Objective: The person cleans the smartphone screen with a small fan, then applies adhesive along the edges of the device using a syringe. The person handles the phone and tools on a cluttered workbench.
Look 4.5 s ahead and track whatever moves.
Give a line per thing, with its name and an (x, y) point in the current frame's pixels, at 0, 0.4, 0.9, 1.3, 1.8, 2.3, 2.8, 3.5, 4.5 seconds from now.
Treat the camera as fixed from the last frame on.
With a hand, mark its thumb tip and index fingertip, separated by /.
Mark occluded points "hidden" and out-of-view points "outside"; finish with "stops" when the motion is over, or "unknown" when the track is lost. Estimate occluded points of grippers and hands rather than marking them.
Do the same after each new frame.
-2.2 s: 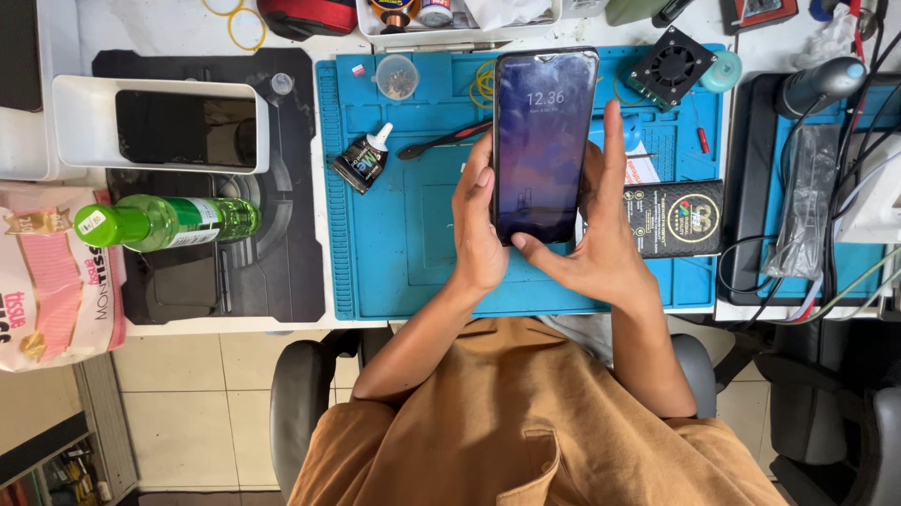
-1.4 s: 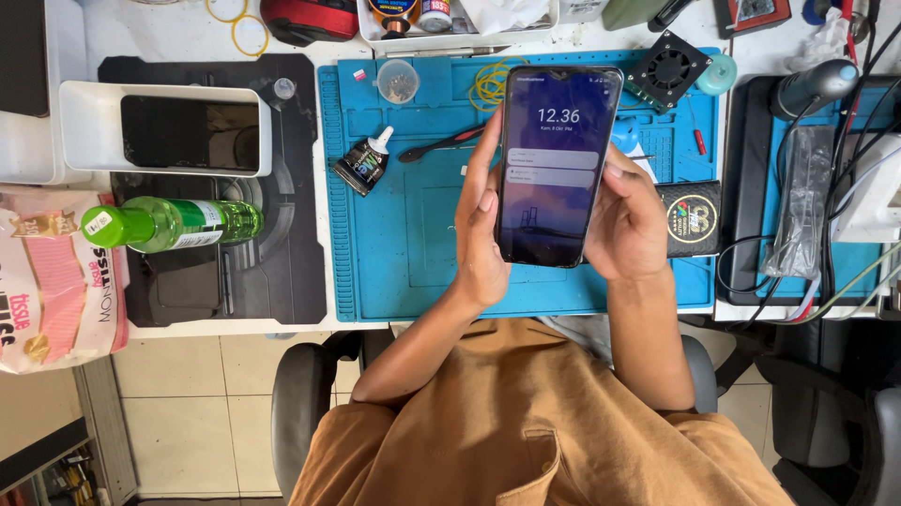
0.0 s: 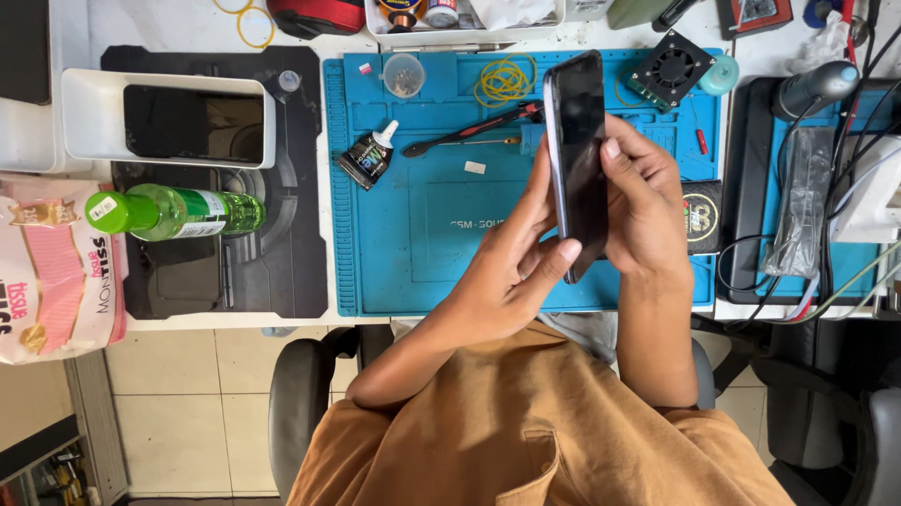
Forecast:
black smartphone: (579, 163) (585, 169) (580, 180) (566, 194) (552, 220) (511, 193) (489, 147) (470, 142) (485, 116)
small black and green fan: (670, 69) (670, 69) (670, 69) (670, 69) (670, 69) (670, 69) (670, 69) (635, 112) (510, 199)
left hand: (575, 247)/(543, 140) (588, 262)/(557, 158) (544, 198)/(527, 190) (521, 162)/(502, 157) (540, 165)/(536, 157) (438, 127)/(464, 117) (420, 142)/(503, 99) (416, 138)/(490, 97) (426, 112)/(498, 98)
right hand: (606, 148)/(583, 123) (613, 152)/(580, 133) (618, 182)/(621, 130) (606, 209)/(627, 159) (576, 178)/(596, 150) (551, 205)/(546, 167) (644, 114)/(662, 85) (625, 163)/(664, 47) (535, 258)/(479, 147)

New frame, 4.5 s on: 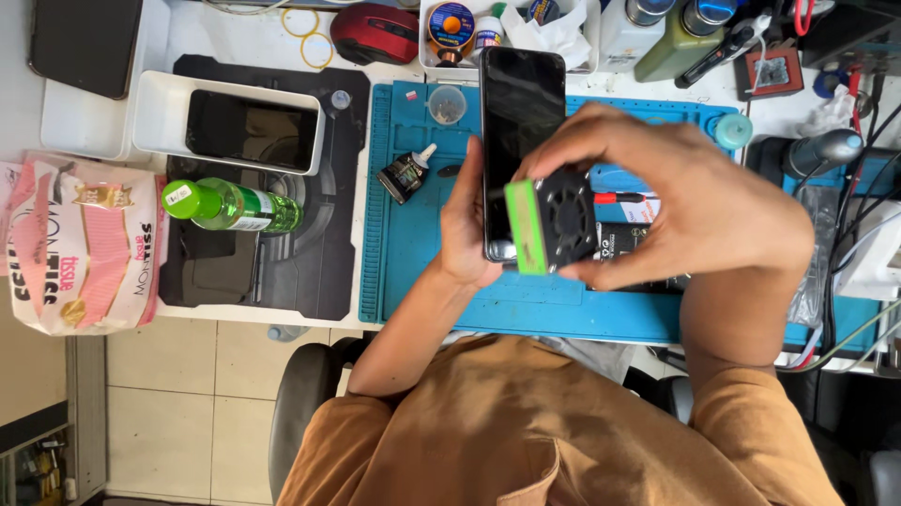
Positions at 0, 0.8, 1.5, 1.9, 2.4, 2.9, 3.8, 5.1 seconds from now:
black smartphone: (522, 149) (529, 155) (537, 151) (538, 163) (548, 169) (546, 168) (508, 146) (550, 162)
small black and green fan: (553, 219) (588, 150) (565, 211) (595, 140) (616, 73) (607, 91) (591, 221) (575, 252)
left hand: (469, 141)/(536, 135) (480, 145)/(543, 146) (504, 179)/(533, 139) (516, 189)/(545, 144) (524, 192)/(558, 167) (519, 182)/(553, 162) (468, 157)/(530, 108) (465, 168)/(555, 140)
right hand: (569, 275)/(531, 172) (590, 219)/(587, 102) (589, 262)/(549, 169) (585, 212)/(588, 91) (581, 149)/(631, 27) (583, 158)/(614, 51) (604, 274)/(560, 185) (597, 289)/(547, 206)

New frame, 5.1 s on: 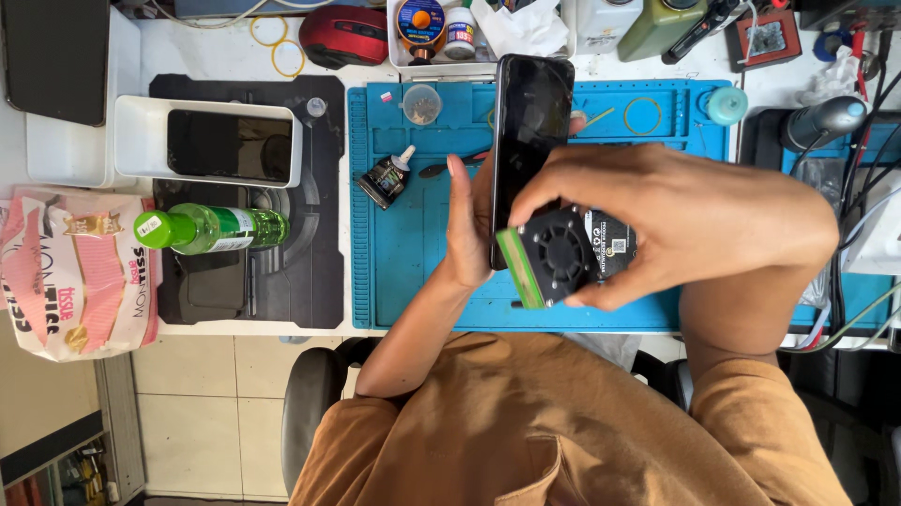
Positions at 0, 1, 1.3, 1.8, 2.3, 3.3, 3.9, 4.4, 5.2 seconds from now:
black smartphone: (531, 157) (532, 164) (532, 172) (530, 173) (509, 159) (504, 154) (502, 138) (513, 141) (538, 166)
small black and green fan: (549, 257) (550, 270) (568, 115) (561, 129) (596, 148) (575, 205) (621, 191) (569, 232) (617, 74)
left hand: (442, 170)/(536, 134) (470, 173)/(529, 156) (483, 181)/(546, 170) (482, 175)/(534, 159) (452, 150)/(506, 152) (450, 154)/(498, 144) (454, 162)/(472, 109) (465, 184)/(496, 122) (509, 208)/(534, 141)
right hand: (578, 291)/(521, 210) (575, 309)/(514, 222) (566, 182)/(577, 58) (566, 199)/(562, 84) (607, 201)/(598, 86) (609, 265)/(572, 148) (639, 258)/(615, 120) (602, 280)/(554, 182) (597, 166)/(638, 16)

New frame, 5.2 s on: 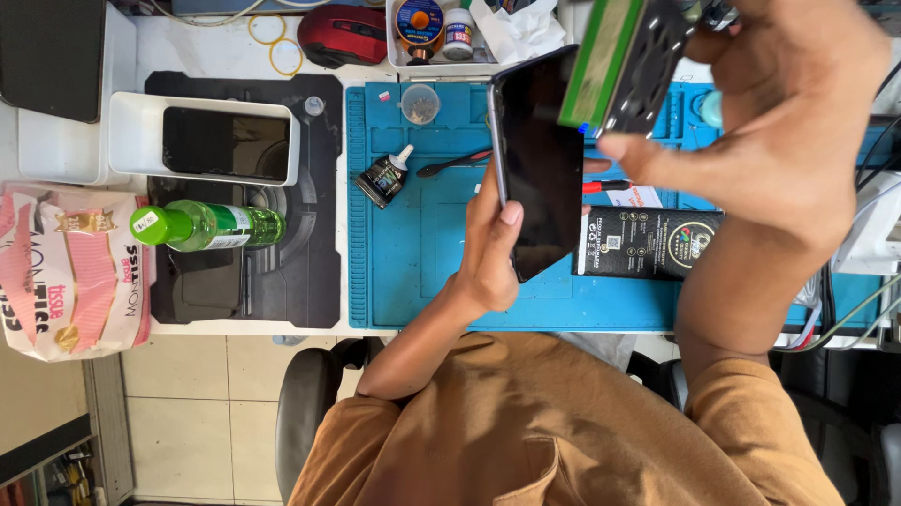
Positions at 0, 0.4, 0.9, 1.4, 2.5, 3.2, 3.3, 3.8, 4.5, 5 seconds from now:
black smartphone: (541, 162) (494, 145) (532, 163) (522, 149) (497, 157) (502, 158) (532, 175) (499, 147) (493, 151) (531, 159)
small black and green fan: (624, 67) (600, 179) (577, 147) (562, 218) (583, 185) (577, 188) (597, 112) (570, 235) (573, 224) (554, 244)
left hand: (512, 202)/(536, 137) (450, 171)/(477, 114) (478, 188)/(521, 124) (457, 186)/(495, 124) (425, 188)/(484, 134) (433, 192)/(492, 132) (463, 204)/(527, 153) (435, 186)/(486, 130) (437, 190)/(474, 127) (482, 185)/(518, 134)
right hand: (601, 160)/(646, 8) (621, 231)/(586, 126) (584, 206)/(596, 74) (590, 274)/(557, 159) (596, 229)/(574, 122) (589, 237)/(564, 131) (583, 177)/(607, 52) (591, 282)/(544, 186) (594, 272)/(551, 172) (590, 286)/(545, 195)

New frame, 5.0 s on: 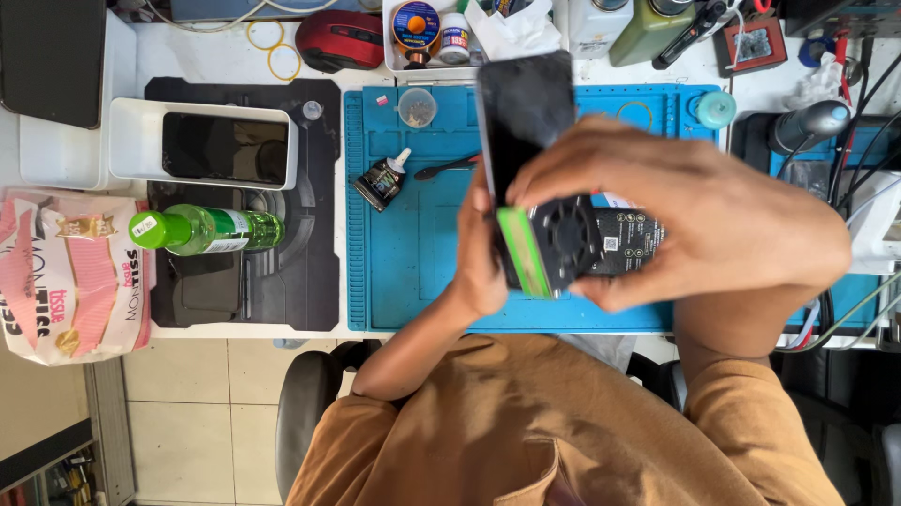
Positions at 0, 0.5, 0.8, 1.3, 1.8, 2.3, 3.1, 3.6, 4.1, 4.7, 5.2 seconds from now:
black smartphone: (528, 162) (548, 190) (486, 152) (538, 167) (547, 198) (541, 191) (553, 198) (555, 201) (533, 181) (515, 175) (547, 203)
small black and green fan: (550, 246) (580, 133) (561, 247) (552, 255) (572, 145) (571, 162) (610, 109) (593, 132) (571, 189) (568, 201) (581, 149)
left hand: (480, 188)/(516, 137) (495, 190)/(534, 136) (438, 179)/(472, 123) (498, 202)/(525, 141) (499, 201)/(535, 146) (489, 201)/(529, 143) (508, 209)/(546, 155) (511, 213)/(548, 156) (492, 195)/(532, 144) (471, 197)/(505, 141) (489, 210)/(541, 157)
right hand: (587, 287)/(541, 197) (578, 197)/(590, 68) (584, 290)/(527, 196) (587, 297)/(537, 201) (575, 212)/(585, 77) (584, 219)/(579, 91) (601, 180)/(620, 49) (591, 197)/(595, 72) (584, 240)/(571, 123) (593, 251)/(562, 146) (585, 210)/(587, 89)

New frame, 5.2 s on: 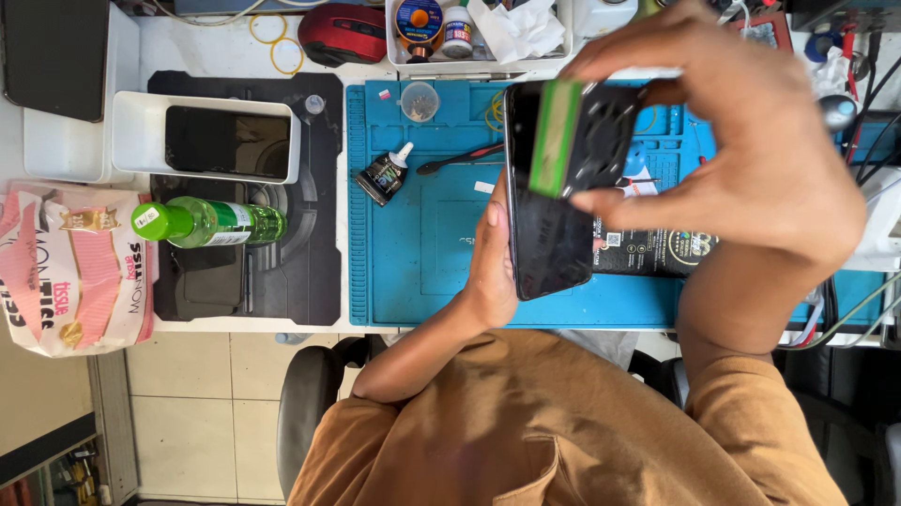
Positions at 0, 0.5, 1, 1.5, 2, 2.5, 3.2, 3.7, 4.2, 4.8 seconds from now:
black smartphone: (549, 197) (541, 201) (544, 205) (544, 259) (541, 216) (555, 229) (545, 196) (554, 209) (556, 208) (555, 226)
small black and green fan: (584, 139) (566, 156) (543, 305) (562, 216) (577, 296) (574, 225) (634, 275) (640, 194) (591, 243) (626, 210)
left hand: (491, 203)/(544, 150) (481, 210)/(531, 156) (476, 235)/(533, 173) (474, 263)/(547, 210) (512, 261)/(528, 183) (527, 253)/(550, 204) (494, 192)/(536, 181) (514, 225)/(534, 177) (496, 223)/(556, 182) (524, 229)/(563, 193)
right hand: (588, 202)/(591, 77) (571, 211)/(570, 97) (539, 341)/(520, 255) (551, 262)/(591, 157) (572, 326)/(589, 243) (552, 276)/(598, 188) (615, 321)/(633, 229) (599, 238)/(673, 155) (562, 286)/(620, 197) (568, 266)/(651, 175)

